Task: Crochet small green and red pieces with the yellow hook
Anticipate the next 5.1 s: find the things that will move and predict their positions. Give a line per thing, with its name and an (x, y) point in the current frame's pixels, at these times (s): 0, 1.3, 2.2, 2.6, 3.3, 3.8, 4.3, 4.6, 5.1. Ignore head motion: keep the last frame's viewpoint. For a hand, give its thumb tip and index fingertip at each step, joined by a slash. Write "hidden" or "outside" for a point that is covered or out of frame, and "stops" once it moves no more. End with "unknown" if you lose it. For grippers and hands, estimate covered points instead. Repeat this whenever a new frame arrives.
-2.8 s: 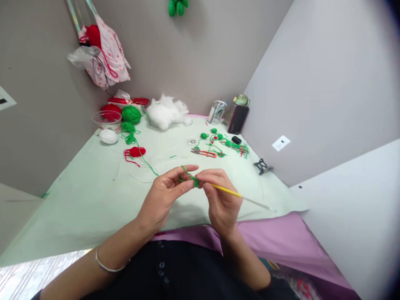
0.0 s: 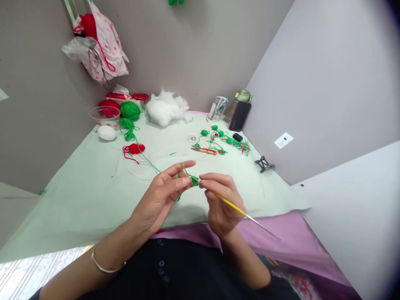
yellow crochet hook: (231, 205) (249, 198) (237, 190) (234, 189) (215, 212) (238, 192) (229, 195) (242, 185) (232, 178)
left hand: (193, 176)/(195, 161) (199, 182)/(197, 159) (201, 185)/(204, 167) (205, 188)/(201, 162) (202, 180)/(199, 163) (194, 175)/(194, 162) (200, 182)/(195, 160) (193, 173)/(197, 165) (201, 185)/(196, 160)
right hand: (207, 189)/(201, 182) (221, 188)/(212, 185) (212, 181)/(204, 180) (210, 182)/(202, 180) (199, 187)/(193, 181) (216, 183)/(210, 180) (205, 183)/(198, 179) (219, 176)/(213, 173) (214, 175)/(207, 172)

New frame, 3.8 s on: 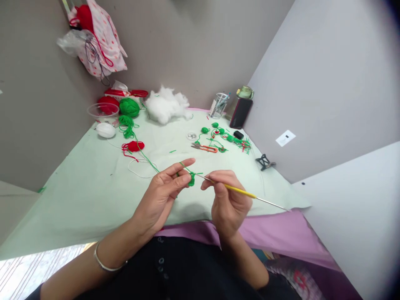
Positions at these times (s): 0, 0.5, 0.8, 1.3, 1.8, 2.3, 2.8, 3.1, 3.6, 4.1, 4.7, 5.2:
yellow crochet hook: (239, 191) (230, 194) (243, 184) (232, 177) (231, 183) (241, 178) (232, 177) (231, 176) (234, 178) (234, 192) (241, 186) (240, 194)
left hand: (194, 173)/(194, 160) (200, 180)/(195, 158) (193, 171)/(197, 163) (201, 184)/(196, 158) (194, 171)/(199, 159) (194, 171)/(195, 159) (200, 181)/(196, 157) (198, 180)/(194, 155) (197, 178)/(194, 156) (198, 179)/(195, 158) (195, 177)/(196, 161) (193, 177)/(192, 160)
right hand: (217, 182)/(210, 179) (205, 181)/(198, 178) (219, 175)/(213, 171) (214, 173)/(207, 170) (210, 176)/(204, 174) (220, 173)/(212, 171) (214, 172)/(208, 169) (213, 173)/(205, 171) (216, 172)/(209, 168) (212, 178)/(208, 175) (216, 180)/(206, 176) (213, 185)/(203, 180)

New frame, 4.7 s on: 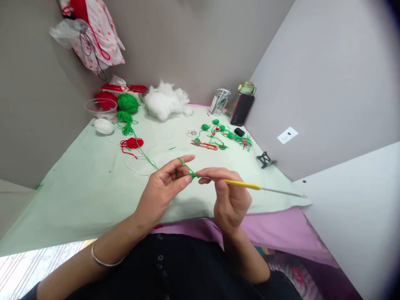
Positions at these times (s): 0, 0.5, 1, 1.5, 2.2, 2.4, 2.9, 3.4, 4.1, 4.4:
yellow crochet hook: (242, 184) (241, 192) (229, 193) (241, 183) (239, 177) (240, 182) (233, 176) (231, 173) (245, 186) (244, 180)
left hand: (194, 175)/(195, 158) (193, 174)/(192, 157) (197, 176)/(199, 162) (192, 173)/(193, 158) (196, 175)/(198, 166) (196, 176)/(198, 167) (197, 179)/(191, 152) (198, 178)/(196, 156) stops
right hand: (216, 178)/(206, 174) (213, 183)/(203, 177) (206, 180)/(197, 174) (219, 178)/(210, 175) (223, 173)/(215, 170) (222, 174)/(215, 171) (216, 173)/(206, 172) (217, 171)/(209, 170) (221, 182)/(209, 177) (225, 178)/(213, 174)

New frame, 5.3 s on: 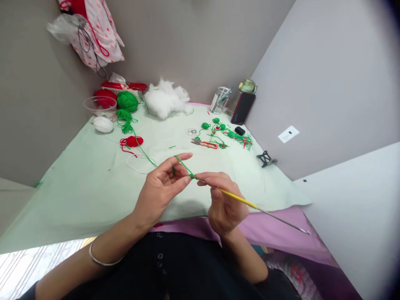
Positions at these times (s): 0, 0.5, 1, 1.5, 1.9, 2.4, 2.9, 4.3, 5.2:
yellow crochet hook: (239, 199) (237, 203) (246, 190) (246, 187) (245, 187) (243, 194) (241, 197) (223, 202) (249, 167)
left hand: (193, 176)/(192, 157) (196, 176)/(192, 154) (195, 174)/(192, 156) (195, 173)/(195, 158) (195, 175)/(194, 159) (195, 174)/(194, 158) (196, 172)/(193, 154) (205, 166)/(205, 152) (204, 165)/(205, 153)
right hand: (214, 188)/(204, 181) (211, 189)/(202, 182) (225, 184)/(214, 177) (225, 181)/(214, 177) (222, 182)/(211, 177) (219, 184)/(206, 179) (214, 184)/(204, 179) (204, 178)/(201, 170) (235, 164)/(225, 164)

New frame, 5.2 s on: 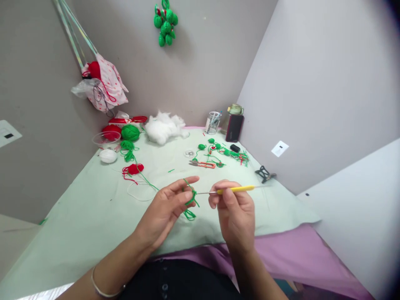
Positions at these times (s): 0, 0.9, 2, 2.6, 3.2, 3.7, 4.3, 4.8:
yellow crochet hook: (236, 189) (212, 214) (227, 197) (220, 222) (210, 221) (220, 204) (213, 218) (224, 198)
left hand: (196, 191)/(197, 178) (193, 196)/(185, 170) (186, 196)/(189, 181) (188, 191)/(192, 180) (190, 191)/(193, 180) (194, 193)/(192, 181) (196, 194)/(193, 174) (195, 193)/(193, 173)
right hand: (224, 187)/(215, 188) (194, 193)/(185, 187) (210, 194)/(196, 194) (200, 205)/(190, 199) (196, 203)/(188, 195) (196, 198)/(188, 193) (198, 197)/(191, 191) (205, 191)/(199, 189)

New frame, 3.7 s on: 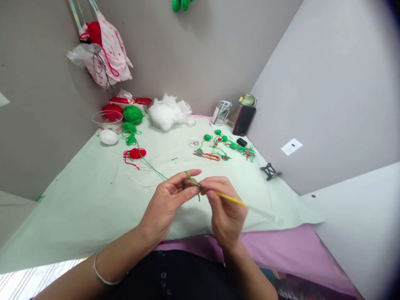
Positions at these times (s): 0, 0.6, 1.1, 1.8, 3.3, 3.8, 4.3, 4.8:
yellow crochet hook: (231, 199) (224, 214) (238, 194) (241, 183) (242, 201) (233, 192) (239, 194) (245, 212)
left hand: (203, 186)/(201, 172) (205, 186)/(201, 165) (205, 185)/(202, 163) (203, 183)/(203, 166) (193, 181)/(195, 167) (197, 187)/(200, 174) (192, 182)/(193, 171) (191, 181)/(193, 173)
right hand: (204, 191)/(197, 185) (206, 190)/(201, 183) (215, 184)/(210, 181) (225, 178)/(218, 177) (218, 191)/(209, 186) (214, 186)/(205, 183) (222, 189)/(211, 184) (222, 201)/(210, 194)

